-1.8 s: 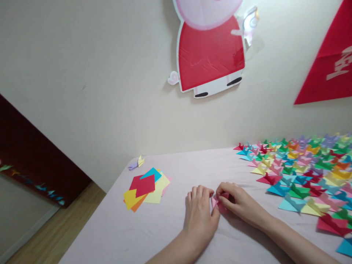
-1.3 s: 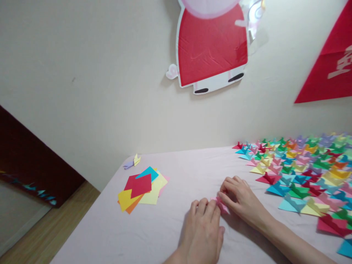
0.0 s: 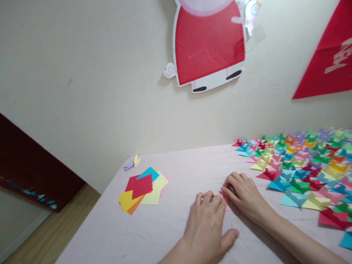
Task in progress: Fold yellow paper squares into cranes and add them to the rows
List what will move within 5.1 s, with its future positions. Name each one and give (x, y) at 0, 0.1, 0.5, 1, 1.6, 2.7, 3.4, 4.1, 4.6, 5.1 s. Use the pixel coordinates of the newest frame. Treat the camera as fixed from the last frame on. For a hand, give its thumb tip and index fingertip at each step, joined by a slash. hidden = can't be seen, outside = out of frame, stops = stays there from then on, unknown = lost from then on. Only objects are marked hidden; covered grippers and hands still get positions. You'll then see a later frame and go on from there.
pink origami paper: (225, 201) (225, 201) (226, 202) (224, 203) (221, 202) (221, 201) (229, 211) (225, 206) stops
left hand: (241, 233)/(228, 202) (240, 232)/(227, 201) (240, 233)/(227, 201) (240, 234)/(226, 201) (235, 248)/(221, 211) (217, 239)/(219, 213) (223, 223)/(235, 212) (225, 215)/(232, 210) (226, 219)/(232, 211) (226, 218)/(231, 209)
right hand: (223, 187)/(226, 191) (223, 189)/(226, 188) (228, 186)/(224, 182) (224, 188)/(223, 182) (227, 185)/(222, 181) (235, 194)/(221, 193) (226, 191)/(220, 189) (236, 209)/(233, 211) (234, 211)/(233, 212) (235, 208)/(233, 212)

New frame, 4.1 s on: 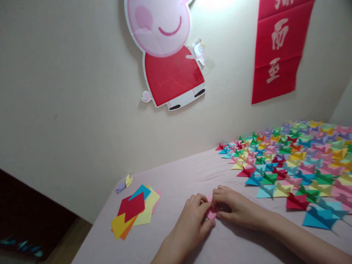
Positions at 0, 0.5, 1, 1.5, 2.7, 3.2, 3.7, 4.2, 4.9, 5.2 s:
left hand: (212, 220)/(217, 213) (213, 223)/(217, 214) (213, 223)/(216, 212) (213, 218)/(216, 211) (206, 210)/(214, 212) (211, 204)/(211, 209) (208, 203)/(210, 208) (206, 196)/(210, 205) (206, 196)/(210, 204) (211, 205)/(211, 203)
right hand: (221, 212)/(217, 214) (218, 213)/(217, 214) (219, 210)/(217, 214) (214, 209)/(216, 216) (224, 205)/(219, 208) (217, 201)/(219, 207) (210, 200)/(215, 205) stops

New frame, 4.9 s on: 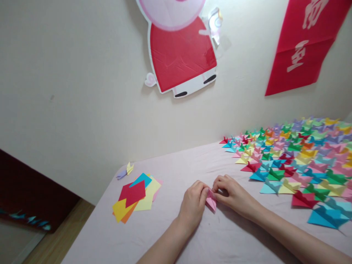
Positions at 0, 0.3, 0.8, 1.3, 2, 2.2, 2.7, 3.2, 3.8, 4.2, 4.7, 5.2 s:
left hand: (208, 188)/(211, 196) (213, 197)/(213, 195) (212, 191)/(211, 196) (210, 189)/(212, 196) (204, 221)/(215, 205) (206, 225)/(216, 210) (203, 227)/(214, 210) (209, 228)/(213, 209) (216, 225)/(216, 210) (213, 224)/(215, 207) (216, 221)/(213, 206) (212, 213)/(213, 206)
right hand: (211, 192)/(216, 198) (212, 193)/(217, 198) (211, 192)/(216, 199) (212, 195)/(216, 199) (215, 194)/(216, 198) (215, 194)/(217, 198) (212, 191)/(215, 199) (213, 197)/(210, 203) (211, 196)/(208, 202) (208, 193)/(203, 192) (208, 188)/(202, 191) (211, 192)/(208, 179)

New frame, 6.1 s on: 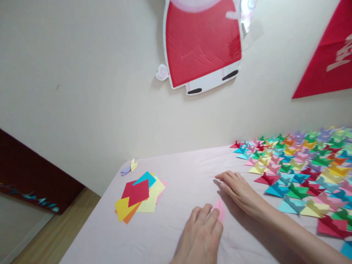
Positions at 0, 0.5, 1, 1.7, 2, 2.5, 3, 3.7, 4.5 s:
pink origami paper: (220, 210) (217, 213) (218, 216) (217, 222) (218, 220) (216, 219) (222, 220) (222, 221) (217, 218)
left hand: (218, 234)/(218, 224) (225, 241)/(221, 222) (211, 236)/(214, 227) (212, 249)/(215, 224) (223, 254)/(221, 222) (230, 254)/(222, 224) (228, 256)/(222, 223) (225, 252)/(224, 224) (219, 254)/(216, 220)
right hand: (221, 185)/(214, 184) (220, 199)/(213, 190) (222, 196)/(215, 196) (224, 211)/(223, 218) (228, 210)/(221, 207) (225, 210)/(215, 202) (237, 214)/(225, 203) (231, 213)/(223, 207) (231, 217)/(222, 212)

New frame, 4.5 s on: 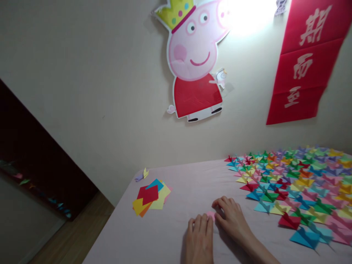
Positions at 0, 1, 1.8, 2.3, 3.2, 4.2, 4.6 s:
pink origami paper: (211, 216) (211, 216) (210, 216) (211, 217) (211, 217) (207, 207) (209, 209)
left hand: (211, 243)/(210, 218) (208, 224)/(207, 208) (206, 219)/(210, 213) (211, 223)/(211, 218) (211, 215)/(210, 217) (206, 210)/(208, 208) (206, 207)/(208, 210)
right hand: (220, 214)/(214, 211) (220, 212)/(213, 212) (219, 212)/(214, 212) (223, 220)/(217, 219) (213, 212)/(215, 217) (212, 202)/(214, 208) (209, 204)/(212, 210)

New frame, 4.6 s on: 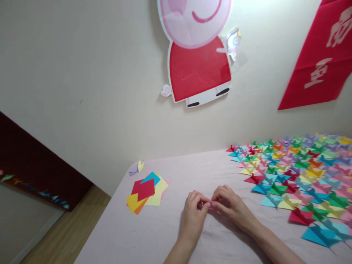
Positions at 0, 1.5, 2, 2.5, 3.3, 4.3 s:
pink origami paper: (211, 205) (209, 206) (210, 201) (211, 200) (209, 198) (210, 200)
right hand: (211, 200)/(215, 206) (213, 198)/(214, 205) (216, 195)/(218, 199) (216, 192)/(217, 195) (210, 196)/(211, 199) (211, 197)/(214, 203)

